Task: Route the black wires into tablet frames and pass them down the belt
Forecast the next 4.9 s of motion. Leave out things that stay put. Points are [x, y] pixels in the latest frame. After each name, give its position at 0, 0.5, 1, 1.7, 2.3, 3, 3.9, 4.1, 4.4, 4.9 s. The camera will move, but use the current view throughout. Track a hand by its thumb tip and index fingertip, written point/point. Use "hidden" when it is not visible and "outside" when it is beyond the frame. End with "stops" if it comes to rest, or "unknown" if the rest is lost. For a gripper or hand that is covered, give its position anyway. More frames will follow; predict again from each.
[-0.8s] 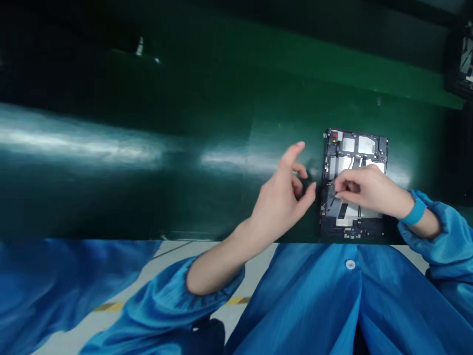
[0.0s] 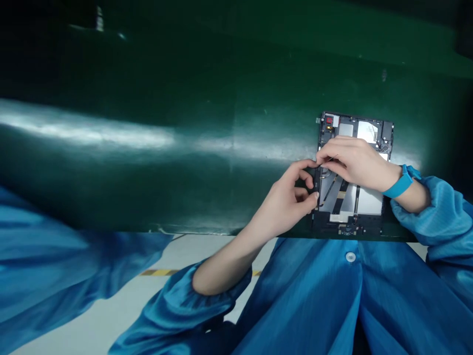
open tablet frame with silver panel: [353, 176] [354, 174] [353, 176] [352, 176] [355, 178] [355, 177] [355, 181] [355, 182] [355, 183] [352, 189]
left hand: [318, 198]/[315, 169] [319, 189]/[313, 166] [321, 181]/[315, 163] [320, 175]/[314, 164] [316, 168]/[314, 154] [320, 165]/[314, 154] [321, 155]/[315, 137] [322, 153]/[317, 134] [329, 144]/[319, 135] [320, 141]/[317, 143]
right hand: [322, 161]/[316, 169] [323, 156]/[317, 163] [328, 153]/[322, 157] [328, 155]/[320, 155] [328, 145]/[320, 145] [325, 144]/[317, 145] [336, 132]/[330, 127] [339, 135]/[333, 128] [340, 136]/[333, 132] [382, 154]/[390, 139]

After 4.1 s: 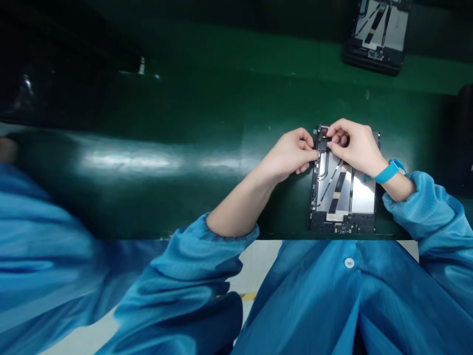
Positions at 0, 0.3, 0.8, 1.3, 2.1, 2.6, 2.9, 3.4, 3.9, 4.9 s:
open tablet frame with silver panel: [344, 180] [344, 181] [338, 182] [254, 151] outside outside outside hidden hidden hidden
open tablet frame with silver panel: [378, 32] [378, 32] [378, 32] [378, 32] [336, 23] [336, 179] [341, 188] [341, 188] [339, 180] [344, 185]
left hand: [318, 160]/[312, 144] [324, 152]/[314, 145] [315, 150]/[313, 151] [271, 194]/[273, 179] unknown
right hand: [332, 144]/[326, 138] [333, 144]/[326, 141] [370, 157]/[377, 144] [289, 161]/[290, 148] [359, 64]/[360, 72] [373, 192]/[376, 187] [336, 124]/[347, 130] [341, 138]/[335, 139] [340, 159]/[335, 162] [353, 149]/[350, 148]

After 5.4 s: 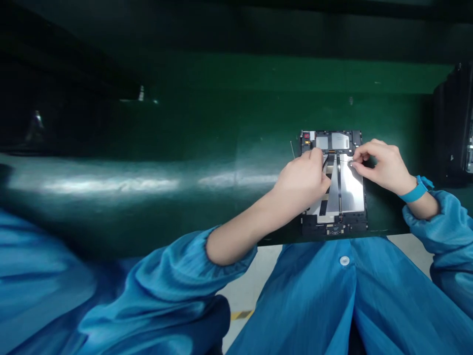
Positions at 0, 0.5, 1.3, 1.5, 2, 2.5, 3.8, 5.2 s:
left hand: [318, 173]/[320, 163] [329, 165]/[329, 156] [344, 151]/[345, 156] [347, 149]/[350, 153] [346, 145]/[349, 150] [347, 145]/[349, 150] [292, 168]/[295, 171] [305, 187]/[295, 171]
right hand: [355, 161]/[352, 161] [356, 156]/[360, 151] [359, 157]/[368, 150] [358, 150]/[370, 144] [353, 152]/[358, 141] [351, 152]/[361, 142] [342, 155]/[337, 145] [305, 166]/[301, 175]

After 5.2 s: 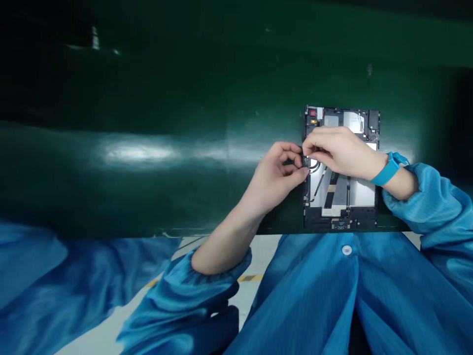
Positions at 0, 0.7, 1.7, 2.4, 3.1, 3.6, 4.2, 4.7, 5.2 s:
open tablet frame with silver panel: [341, 170] [339, 170] [340, 171] [345, 170] [343, 171] [346, 169] [252, 171] outside outside
left hand: [310, 175]/[299, 155] [309, 166]/[298, 149] [312, 143]/[298, 126] [309, 156]/[300, 132] [311, 141]/[300, 126] [313, 132]/[306, 130] unknown
right hand: [312, 151]/[306, 160] [311, 140]/[300, 145] [321, 129]/[310, 124] [318, 128]/[312, 127] [322, 131]/[313, 129] [363, 134]/[365, 115] [320, 188]/[317, 165] outside outside

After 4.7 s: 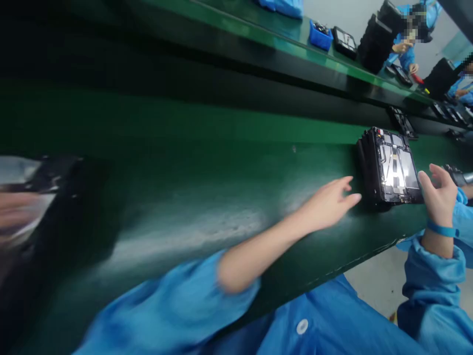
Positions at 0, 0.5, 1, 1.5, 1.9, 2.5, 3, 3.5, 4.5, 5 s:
open tablet frame with silver panel: [396, 166] [360, 171] [283, 220] [287, 221] [287, 221] [285, 223] [285, 223] [284, 223] [281, 224] [280, 223]
left hand: [351, 192]/[347, 179] [344, 214]/[332, 181] [248, 242]/[247, 231] [233, 227]/[237, 227] [226, 222]/[226, 217] [238, 206]/[234, 201] [241, 211]/[234, 202] [245, 211]/[234, 203] [253, 209]/[257, 200] [241, 203]/[240, 201]
right hand: [415, 173]/[421, 167] [379, 191]/[385, 172] [296, 188]/[303, 183] [275, 167]/[291, 168] [271, 168]/[282, 170] [271, 168]/[286, 167] [266, 167]/[279, 171] [274, 175]/[270, 176] [266, 184]/[266, 186] [279, 201]/[275, 205]

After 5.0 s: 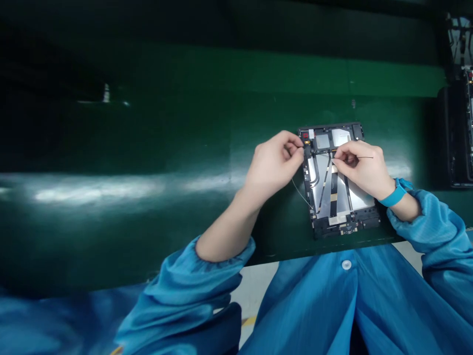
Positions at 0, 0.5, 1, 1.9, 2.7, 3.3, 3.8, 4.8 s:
left hand: [305, 154]/[304, 152] [309, 164]/[298, 154] [307, 161]/[299, 155] [307, 147]/[307, 155] [346, 146]/[347, 151] [348, 147]/[351, 151] [347, 144]/[351, 149] [349, 142]/[349, 147]
right hand: [338, 159]/[334, 162] [336, 162]/[334, 166] [337, 161]/[333, 165] [355, 141]/[349, 138] [362, 148]/[366, 144] [363, 147]/[371, 143] [364, 146]/[375, 142] [357, 147]/[361, 139]

